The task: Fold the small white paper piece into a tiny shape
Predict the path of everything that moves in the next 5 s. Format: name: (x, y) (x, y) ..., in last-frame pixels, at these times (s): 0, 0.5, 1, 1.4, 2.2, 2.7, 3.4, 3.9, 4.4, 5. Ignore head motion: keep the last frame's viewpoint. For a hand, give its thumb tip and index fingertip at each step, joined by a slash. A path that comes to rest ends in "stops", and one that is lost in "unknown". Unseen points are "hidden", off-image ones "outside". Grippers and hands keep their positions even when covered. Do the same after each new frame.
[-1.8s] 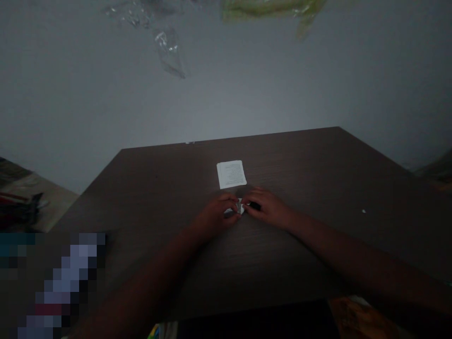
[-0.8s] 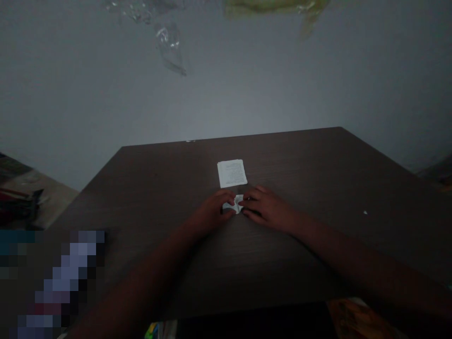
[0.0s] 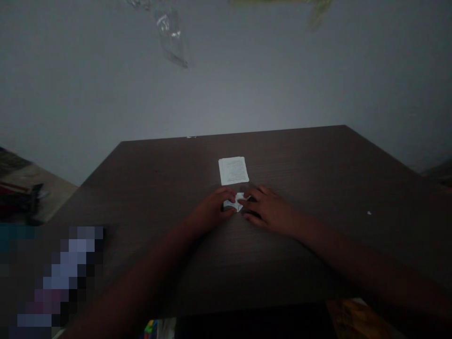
right hand: (243, 215)/(236, 204) (243, 216)/(236, 204) (243, 212)/(235, 204) (242, 206)/(236, 204) (242, 206)/(238, 204) (243, 206)/(240, 208) (244, 208)/(238, 206) (245, 211)/(236, 205) stops

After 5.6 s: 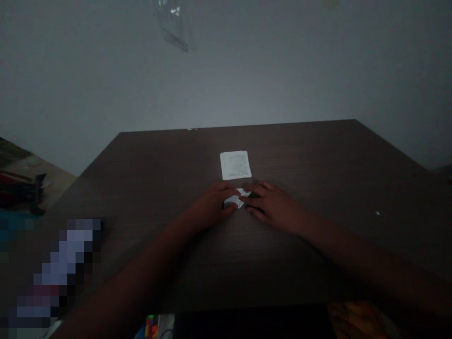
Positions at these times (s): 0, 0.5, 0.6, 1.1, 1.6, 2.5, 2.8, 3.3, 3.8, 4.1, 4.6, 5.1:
right hand: (247, 208)/(237, 200) (247, 210)/(236, 205) (247, 213)/(236, 207) (248, 215)/(237, 211) (246, 212)/(238, 205) (251, 212)/(240, 206) (250, 216)/(239, 206) (247, 219)/(238, 204) (246, 221)/(238, 203) (246, 221)/(238, 204) (243, 202)/(242, 203) (240, 205)/(241, 199)

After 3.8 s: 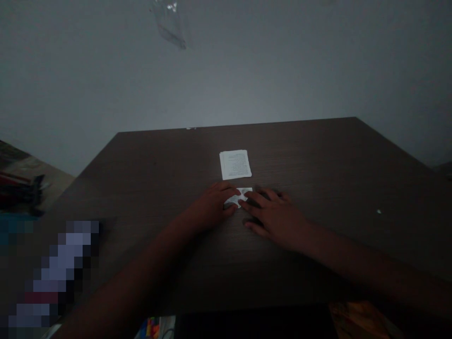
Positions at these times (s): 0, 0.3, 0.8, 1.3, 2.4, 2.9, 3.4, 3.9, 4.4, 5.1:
right hand: (246, 221)/(238, 203) (246, 221)/(238, 203) (244, 202)/(242, 203) (241, 205)/(241, 198) (243, 199)/(245, 190) (254, 189)/(255, 183) (245, 207)/(243, 209) (252, 193)/(252, 197) (249, 194)/(253, 184) (245, 201)/(249, 191)

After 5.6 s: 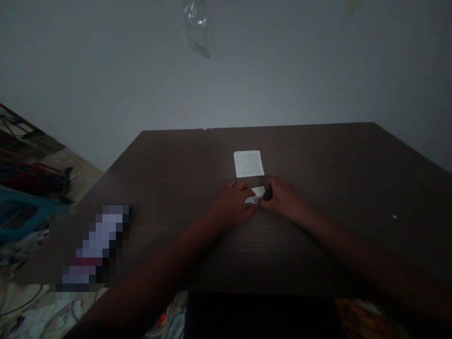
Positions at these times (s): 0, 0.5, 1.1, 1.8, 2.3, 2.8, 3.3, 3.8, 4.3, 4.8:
left hand: (253, 206)/(253, 199) (250, 205)/(252, 198) (246, 208)/(252, 196) (235, 210)/(248, 201) (237, 204)/(248, 203) (241, 201)/(244, 207) (242, 198)/(245, 199) (243, 198)/(246, 199) (243, 201)/(247, 201) (242, 205)/(248, 203)
right hand: (259, 198)/(264, 192) (261, 193)/(267, 188) (264, 187)/(268, 183) (258, 207)/(249, 205) (258, 213)/(245, 206) (260, 215)/(248, 213) (261, 215)/(252, 217) (261, 216)/(250, 216) (260, 216)/(249, 215) (258, 210)/(244, 203)

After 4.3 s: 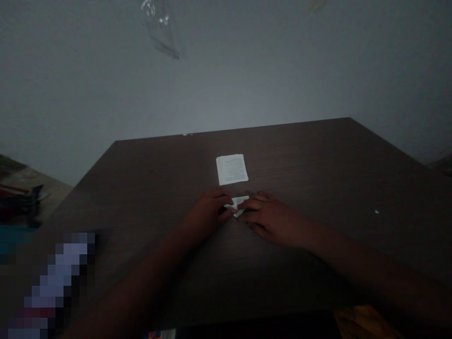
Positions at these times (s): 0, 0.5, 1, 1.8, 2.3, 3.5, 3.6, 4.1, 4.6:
right hand: (248, 225)/(237, 225) (245, 219)/(231, 212) (243, 220)/(233, 213) (243, 221)/(232, 214) (245, 223)/(233, 216) (243, 222)/(232, 213) (243, 221)/(232, 213) (237, 215)/(231, 212) (236, 216)/(232, 211)

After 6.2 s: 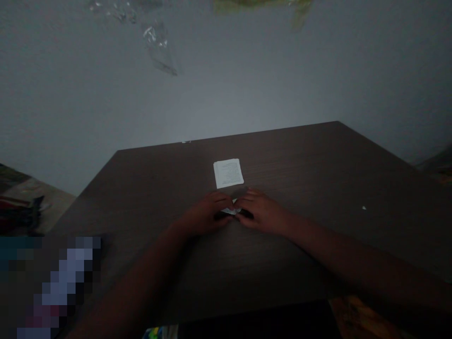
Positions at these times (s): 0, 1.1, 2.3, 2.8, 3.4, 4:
left hand: (229, 217)/(234, 213) (214, 206)/(217, 207) (226, 205)/(230, 208) (222, 207)/(224, 211) (228, 208)/(233, 211) (216, 206)/(215, 209)
right hand: (235, 217)/(232, 213) (240, 206)/(241, 214) (239, 206)/(236, 212) (239, 208)/(235, 212) (238, 207)/(235, 212) (243, 203)/(237, 207)

